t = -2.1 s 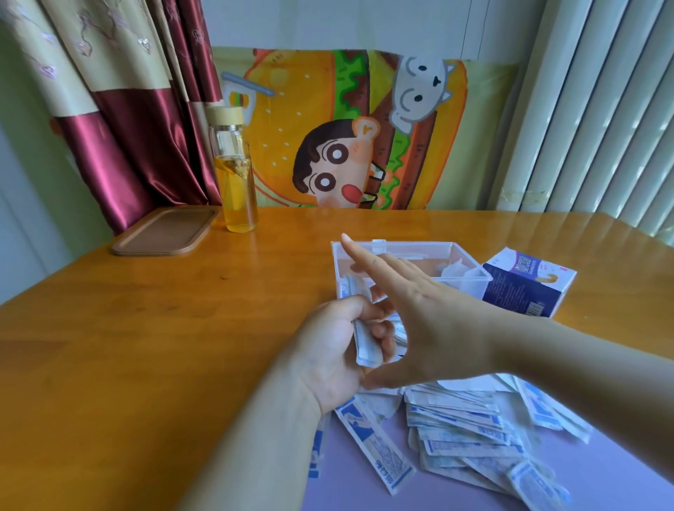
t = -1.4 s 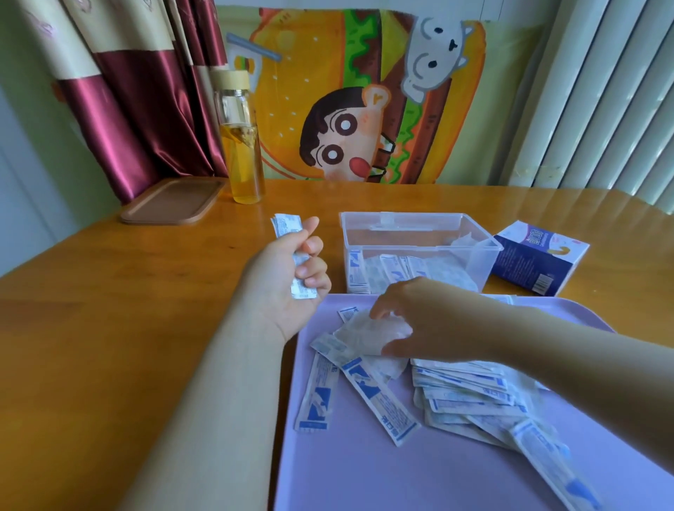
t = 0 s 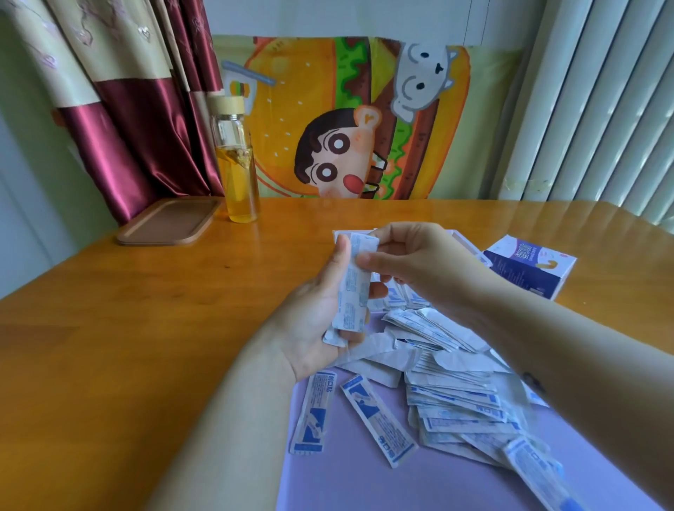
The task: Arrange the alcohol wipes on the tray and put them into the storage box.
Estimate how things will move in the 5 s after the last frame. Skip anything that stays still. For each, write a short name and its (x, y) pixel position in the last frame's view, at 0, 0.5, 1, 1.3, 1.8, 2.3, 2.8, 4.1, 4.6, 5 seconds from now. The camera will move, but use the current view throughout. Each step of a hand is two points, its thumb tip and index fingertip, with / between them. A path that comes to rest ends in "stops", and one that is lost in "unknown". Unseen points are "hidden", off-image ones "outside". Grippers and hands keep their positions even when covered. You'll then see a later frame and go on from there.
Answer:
stack of white wipe packets: (351, 290) (356, 302) (356, 281) (355, 269) (359, 286) (360, 256) (384, 244) (391, 285) hidden hidden
left hand: (349, 238)/(389, 261) (374, 278)/(386, 289) (380, 285)/(382, 299) (379, 281)/(390, 292) (387, 284)/(398, 294) (373, 274)/(386, 280) (326, 255)/(341, 230) (337, 279)/(356, 257) (336, 278)/(355, 256) (348, 275)/(362, 252)
right hand: (353, 258)/(359, 258) (347, 363)/(331, 216) (345, 350)/(319, 242) (376, 257)/(353, 253) (366, 255)/(357, 253) (355, 276)/(353, 283) (387, 246)/(395, 244) (378, 279)/(382, 269) (378, 276)/(383, 281) (422, 261)/(408, 268)

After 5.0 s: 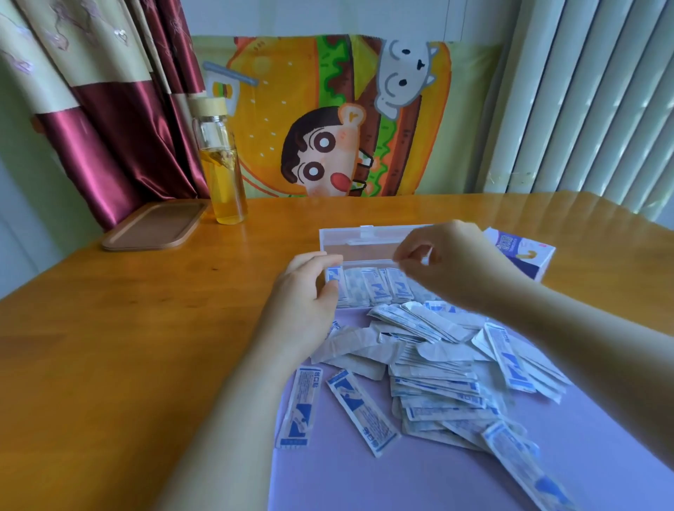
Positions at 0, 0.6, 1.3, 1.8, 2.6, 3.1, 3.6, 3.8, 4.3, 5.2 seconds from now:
stack of blue-printed wipe packets: hidden hidden (446, 303) (390, 282) (372, 298) (363, 303) (391, 323) (395, 322) (394, 328) (378, 321)
small bunch of wipe packets: (540, 369) (540, 369) (540, 369) (540, 369) (540, 369) (517, 330) (464, 318) (441, 312) (455, 292) (424, 307)
single wipe packet: (509, 357) (509, 357) (509, 357) (515, 350) (382, 303) (376, 308) hidden hidden hidden hidden
left hand: (332, 273)/(346, 249) (382, 288)/(404, 275) (484, 298)/(487, 305) (405, 287)/(427, 268) (388, 271)/(413, 269) (379, 273)/(401, 269) (410, 287)/(431, 299) (428, 298)/(437, 304) (403, 297)/(431, 298) (385, 285)/(403, 288)
right hand: (403, 256)/(391, 263) (508, 489)/(534, 444) (425, 286)/(449, 311) (492, 371)/(494, 337) (461, 332)/(477, 316) (533, 339)/(534, 346) (464, 318)/(456, 317) (437, 315)/(432, 316) (449, 296)/(453, 299) (416, 313)/(405, 307)

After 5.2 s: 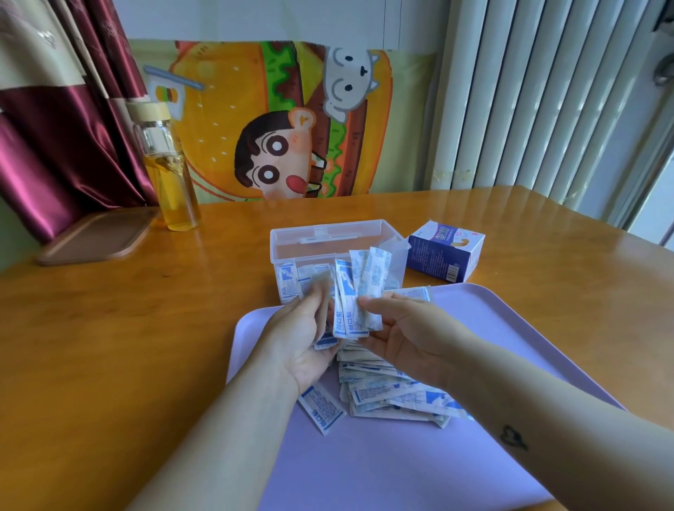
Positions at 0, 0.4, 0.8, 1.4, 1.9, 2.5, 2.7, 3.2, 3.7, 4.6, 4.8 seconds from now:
stack of blue-printed wipe packets: (323, 311) (323, 328) (309, 312) (310, 310) (251, 290) (230, 286) (214, 286) (222, 280) (285, 294) (336, 326) (347, 329)
small bunch of wipe packets: (359, 293) (351, 289) (348, 286) (364, 285) hidden hidden hidden hidden (367, 333) stops
blue and white wipe packet: (319, 406) (319, 406) (319, 406) (319, 406) (319, 406) (305, 392) (257, 394) (255, 405) (315, 291) hidden hidden
blue and white wipe packet: hidden hidden hidden hidden (253, 400) (253, 400) (253, 400) (247, 409) (312, 303) hidden hidden
left hand: (327, 277)/(345, 278) (329, 286)/(358, 285) (291, 267)/(340, 269) (307, 268)/(317, 264) (234, 257)/(249, 254) (199, 251)/(220, 249) (194, 248)/(206, 248) (212, 242)/(215, 232) (303, 250)/(312, 240) (356, 300)/(354, 304) (368, 311)/(372, 313)
right hand: (354, 299)/(345, 295) (347, 295)/(337, 292) (346, 293)/(355, 292) (356, 297)/(363, 290) (334, 332)/(332, 303) (293, 384)/(294, 362) (261, 381)/(254, 354) (250, 392)/(267, 379) (306, 273)/(302, 280) (336, 391)/(299, 256) (342, 389)/(305, 262)

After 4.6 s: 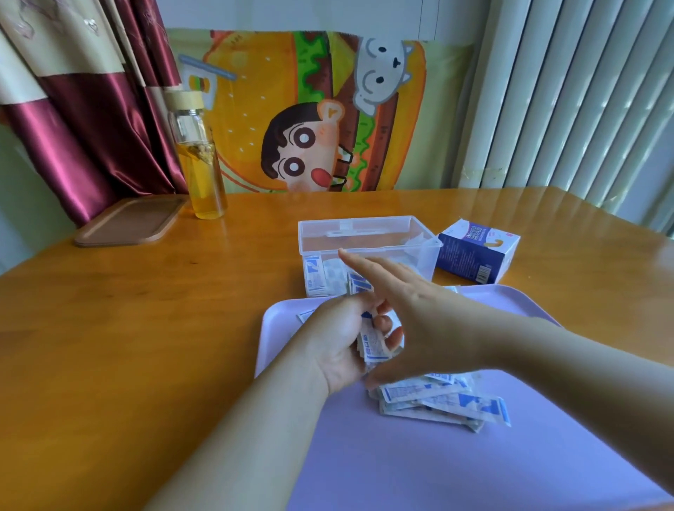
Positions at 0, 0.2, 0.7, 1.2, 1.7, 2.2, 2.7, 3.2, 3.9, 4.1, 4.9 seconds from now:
stack of blue-printed wipe packets: (369, 321) (379, 326) (382, 317) (361, 268) (346, 194) (364, 220) (355, 259) (367, 272) hidden hidden hidden
small bunch of wipe packets: (397, 331) (397, 331) (397, 331) (397, 331) (397, 331) (397, 331) (397, 331) (397, 331) (397, 331) (397, 331) (414, 288)
pair of overlapping wipe packets: hidden hidden hidden hidden (330, 335) (330, 335) (330, 335) (330, 335) (330, 335) (342, 339) (325, 370)
left hand: (389, 297)/(388, 300) (400, 308)/(407, 311) (405, 306)/(407, 304) (390, 283)/(407, 285) (337, 210)/(361, 220) (327, 237)/(332, 233) (323, 243)/(335, 245) (321, 243)/(333, 244) (339, 256)/(350, 257) (346, 336)/(357, 302) (343, 321)/(341, 300)
right hand: (366, 388)/(334, 249) (372, 386)/(340, 255) (372, 373)/(338, 291) (354, 274)/(349, 282) (342, 197)/(338, 202) (364, 216)/(365, 220) (354, 261)/(365, 256) (351, 272)/(366, 266) (390, 306)/(397, 295) (377, 340)/(385, 300) (391, 295)/(391, 283)

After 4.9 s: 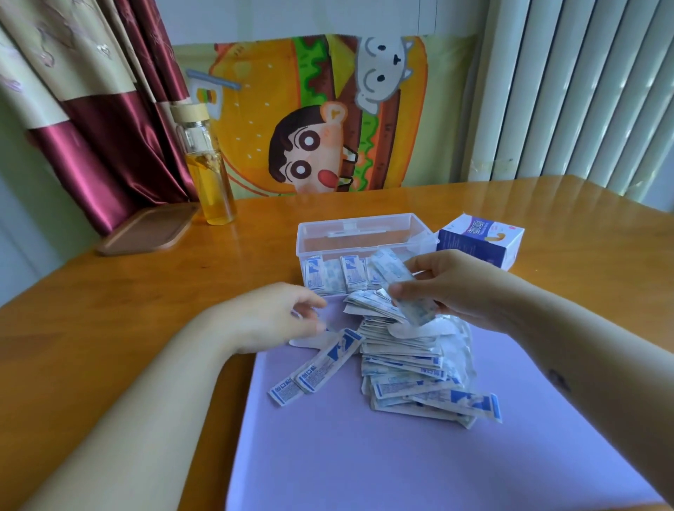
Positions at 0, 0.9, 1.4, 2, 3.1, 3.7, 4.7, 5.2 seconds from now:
small bunch of wipe packets: (402, 286) (284, 272) (291, 279) (293, 282) (317, 284) (317, 268) (324, 299) (322, 305)
handful of wipe packets: (374, 303) (374, 303) (380, 306) (375, 298) (357, 288) (374, 275) (369, 278) (370, 289)
left hand: (335, 319)/(336, 299) (291, 249)/(311, 241) (299, 256)/(320, 248) (304, 258)/(323, 249) (351, 276)/(356, 280) (351, 265)/(347, 278) (361, 285)/(364, 271) unknown
right hand: (381, 293)/(384, 281) (365, 303)/(374, 305) (378, 311)/(402, 301) (388, 284)/(393, 294) (348, 286)/(347, 285) (368, 277)/(366, 284) (384, 264)/(373, 264) unknown

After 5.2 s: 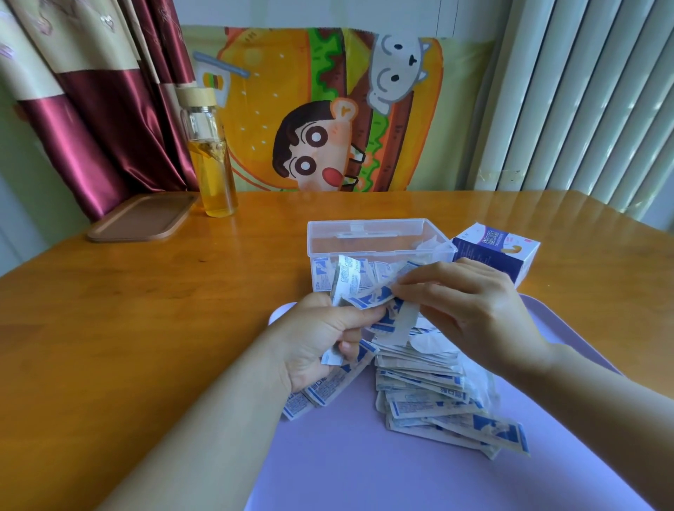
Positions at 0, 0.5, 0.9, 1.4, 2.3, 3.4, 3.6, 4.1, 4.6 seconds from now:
small bunch of wipe packets: (339, 312) (335, 318) (335, 305) (346, 287) (321, 302) (338, 292) (345, 237) (387, 192) (412, 236)
handful of wipe packets: (392, 297) (393, 310) (401, 304) (392, 285) (425, 300) (408, 218) (390, 179) (412, 147) (421, 191)

